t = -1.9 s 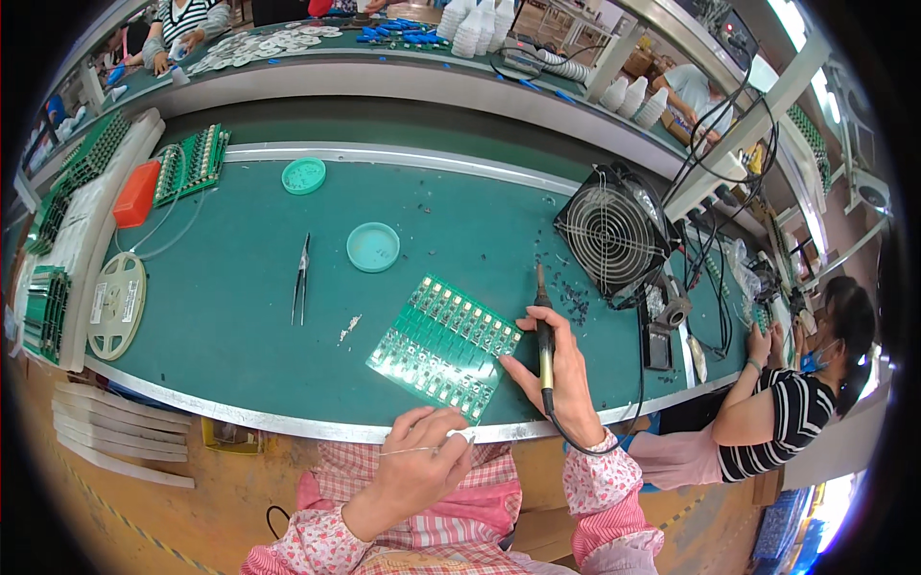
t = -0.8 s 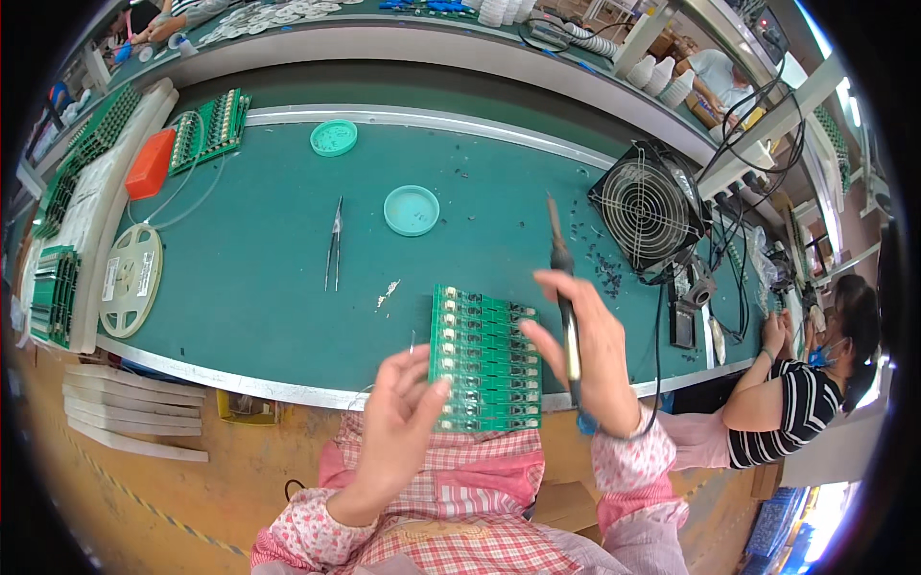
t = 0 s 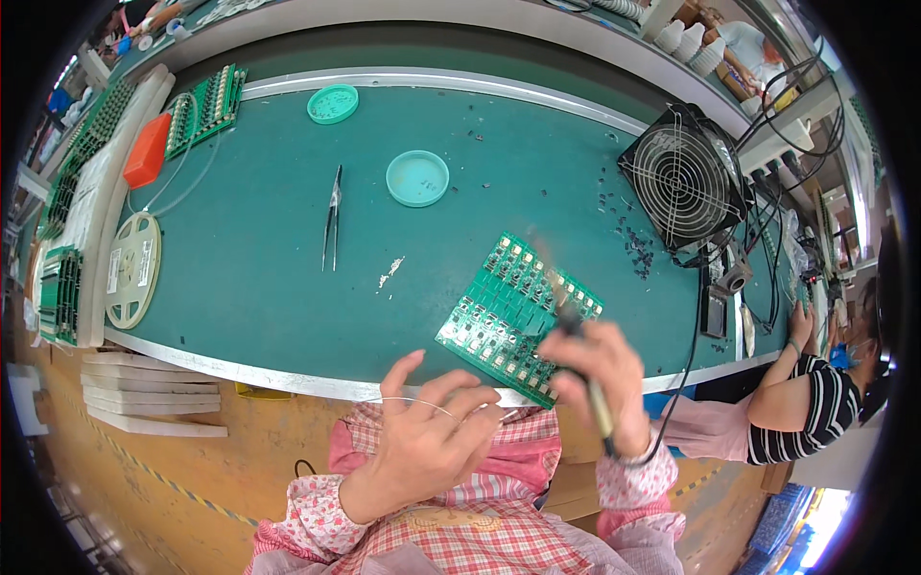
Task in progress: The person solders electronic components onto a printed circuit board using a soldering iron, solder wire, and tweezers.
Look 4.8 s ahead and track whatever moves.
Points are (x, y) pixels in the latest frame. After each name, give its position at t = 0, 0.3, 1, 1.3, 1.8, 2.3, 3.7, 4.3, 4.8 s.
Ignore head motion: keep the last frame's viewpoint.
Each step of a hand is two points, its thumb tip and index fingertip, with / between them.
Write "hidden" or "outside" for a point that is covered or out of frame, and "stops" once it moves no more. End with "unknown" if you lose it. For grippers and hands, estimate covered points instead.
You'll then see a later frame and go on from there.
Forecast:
soldering iron: (578, 345) (549, 399) (536, 406) (565, 354) (562, 416) (536, 417) (579, 330) (558, 318) (575, 318)
thin solder wire: (446, 413) (449, 431) (440, 437) (387, 381) (396, 380) (401, 379) (398, 366) (395, 361) (391, 364)
left hand: (482, 421)/(486, 415) (472, 433)/(466, 425) (465, 440)/(451, 444) (419, 380)/(410, 392) (436, 372)/(423, 386) (443, 372)/(430, 377) (440, 365)/(427, 379) stops
right hand: (543, 381)/(544, 351) (524, 443)/(521, 424) (515, 450)/(507, 433) (516, 396)/(538, 356) (535, 413)/(544, 402) (505, 412)/(518, 400) (575, 312)/(586, 320) (553, 297)/(561, 308) (566, 299)/(574, 309)

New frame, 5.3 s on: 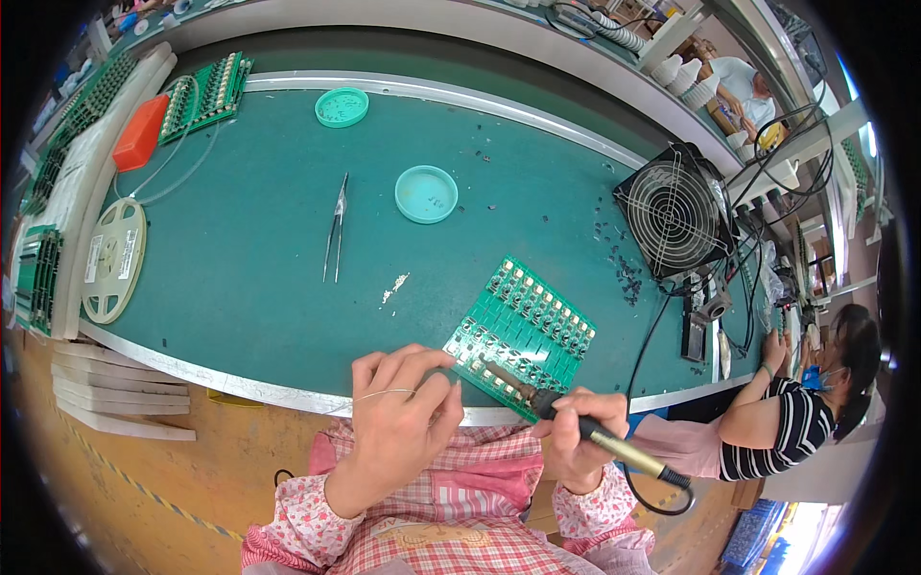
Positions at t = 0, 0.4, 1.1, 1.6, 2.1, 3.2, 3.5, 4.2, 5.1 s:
soldering iron: (570, 417) (549, 428) (505, 453) (572, 420) (572, 384) (577, 354) (570, 352) (578, 353) (686, 406)
thin solder wire: (406, 391) (408, 390) (408, 388) (405, 387) (405, 386) (405, 380) (406, 379) (402, 382) (414, 410)
right hand: (550, 408)/(571, 401) (515, 422)/(542, 413) (480, 444)/(493, 439) (538, 408)/(561, 404) (556, 371)/(567, 374) (575, 336)/(578, 347) (568, 333)/(569, 344) (582, 336)/(582, 347) (671, 389)/(678, 375)

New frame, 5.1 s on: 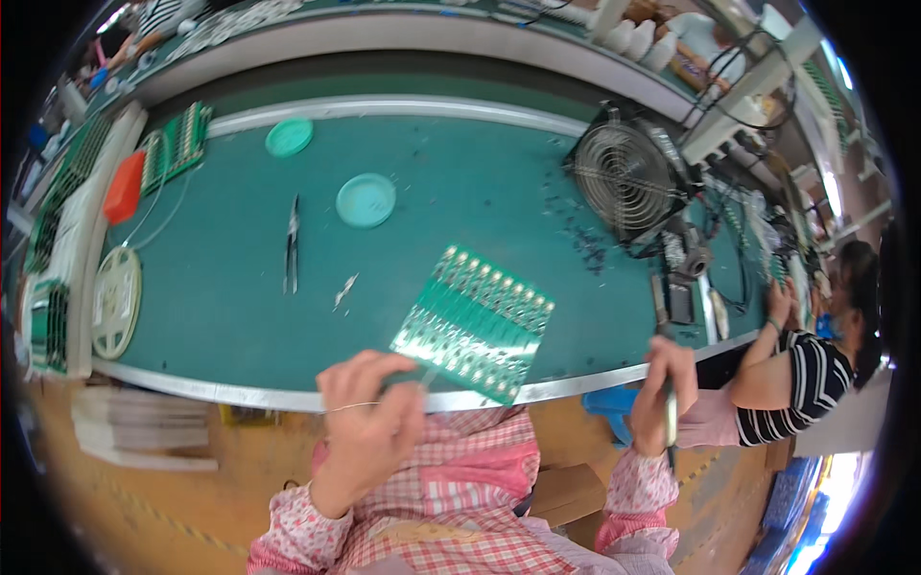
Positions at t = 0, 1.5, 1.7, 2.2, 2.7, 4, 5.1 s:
soldering iron: (666, 371) (506, 424) (499, 428) (488, 439) (529, 401) (538, 343) (546, 324)
thin solder wire: (371, 404) (375, 404) (376, 404) (372, 403) (371, 399) (370, 386) (366, 382)
left hand: (409, 397)/(409, 397) (413, 396)/(400, 410) (415, 395)/(402, 407) (413, 395)/(401, 406) (413, 393)/(401, 405) (416, 386)/(400, 400) (410, 377)/(396, 388)
right hand: (647, 354)/(651, 339) (487, 415)/(489, 406) (478, 422)/(481, 412) (468, 432)/(473, 416) (515, 389)/(525, 387) (546, 318)/(536, 337) (559, 297)/(547, 318)

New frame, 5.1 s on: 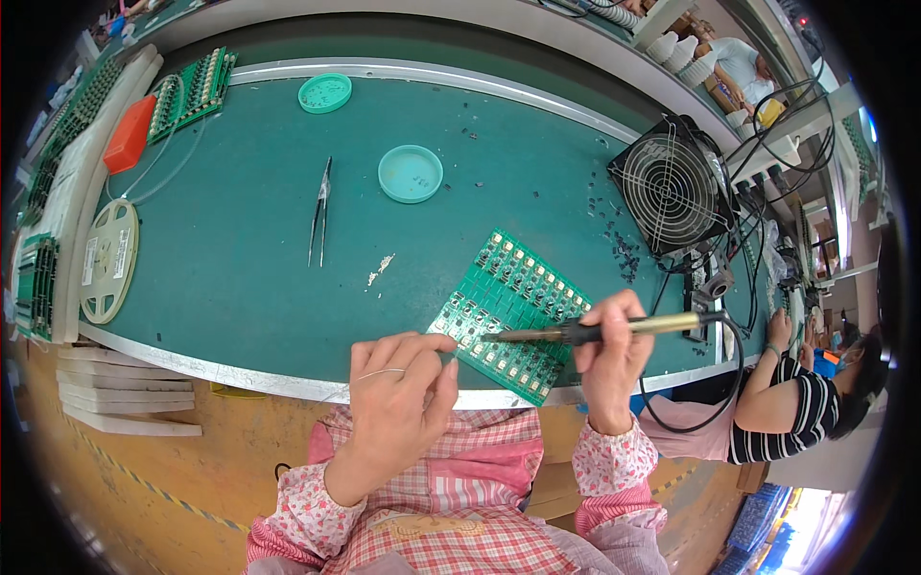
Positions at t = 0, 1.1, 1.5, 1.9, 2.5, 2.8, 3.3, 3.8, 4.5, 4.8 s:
soldering iron: (594, 331) (628, 364) (580, 343) (581, 401) (551, 424) (542, 429) (513, 450) (570, 434) (531, 448) (521, 457)
thin solder wire: (399, 371) (379, 376) (392, 379) (402, 382) (403, 378) (411, 377) (412, 377) (411, 382) (419, 380) (421, 378)
left hand: (447, 370)/(433, 381) (430, 372)/(420, 384) (435, 379)/(424, 394) (445, 386)/(433, 397) (452, 381)/(442, 387) (456, 380)/(445, 386) (455, 381)/(443, 388) (454, 386)/(443, 392) (464, 385)/(452, 392) (462, 387)/(452, 392)
right hand: (613, 306)/(595, 325) (622, 355)/(628, 353) (573, 330)/(578, 332) (563, 394)/(574, 387) (526, 414)/(541, 406) (521, 422)/(536, 412) (492, 442)/(496, 431) (546, 423)/(561, 416) (517, 436)/(528, 430) (503, 447)/(505, 441)

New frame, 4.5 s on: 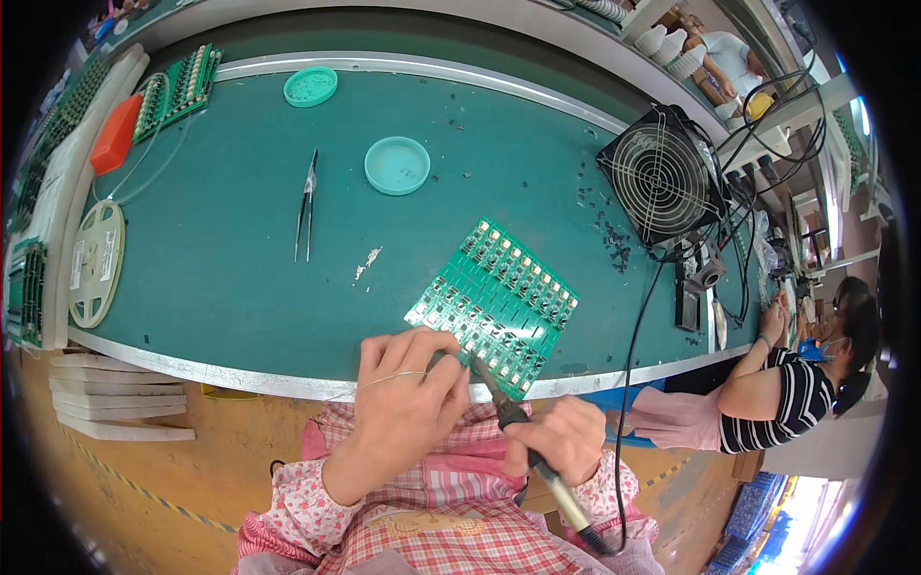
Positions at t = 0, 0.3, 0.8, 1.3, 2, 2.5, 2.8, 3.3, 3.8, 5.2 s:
green printed circuit board panel: (492, 306) (492, 306) (492, 306) (492, 306) (492, 306) (494, 308) (466, 301) (465, 301) (463, 287) (464, 283)
soldering iron: (527, 440) (517, 449) (581, 403) (582, 351) (589, 350) (730, 339) (696, 350) (527, 408) (557, 331) (503, 425)
thin solder wire: (410, 374) (412, 373) (410, 371) (412, 367) (405, 366) (439, 374) (393, 359) (413, 445) (377, 386) (389, 385)
left hand: (456, 378)/(444, 386) (454, 380)/(445, 386) (456, 379)/(445, 387) (456, 375)/(446, 381) (449, 373)/(439, 382) (504, 402)/(478, 374) (468, 396)/(448, 358) (452, 438)/(439, 441) (421, 378)/(409, 390) (433, 364)/(421, 372)
right hand: (512, 428)/(523, 421) (498, 440)/(500, 433) (558, 400)/(569, 398) (586, 330)/(579, 341) (601, 334)/(590, 341) (728, 325)/(727, 318) (696, 316)/(700, 312) (510, 431)/(505, 419) (509, 372)/(534, 323) (480, 414)/(487, 404)

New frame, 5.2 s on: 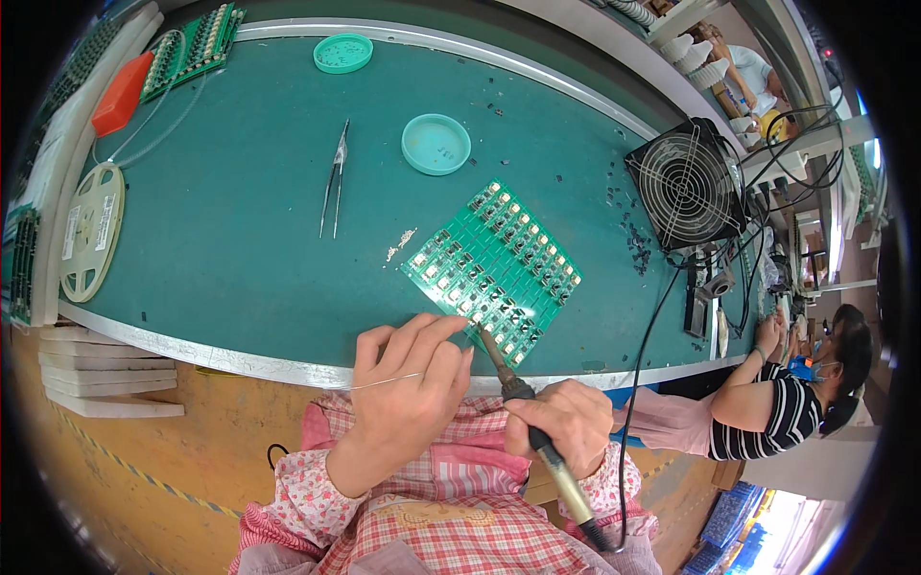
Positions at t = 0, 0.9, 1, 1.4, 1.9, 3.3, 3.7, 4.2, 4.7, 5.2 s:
soldering iron: (532, 421) (566, 415) (562, 415) (534, 416) (528, 422) (543, 424) (519, 437) (608, 386) (616, 366) (622, 346)
thin solder wire: (413, 375) (412, 366) (412, 365) (413, 364) (415, 361) (421, 361) (423, 361) (409, 364) (404, 350) (413, 352)
right hand: (508, 409)/(519, 400) (537, 403)/(558, 396) (530, 401)/(550, 394) (507, 404)/(524, 395) (500, 411)/(509, 403) (515, 411)/(529, 403) (495, 425)/(501, 418) (605, 374)/(605, 376) unknown

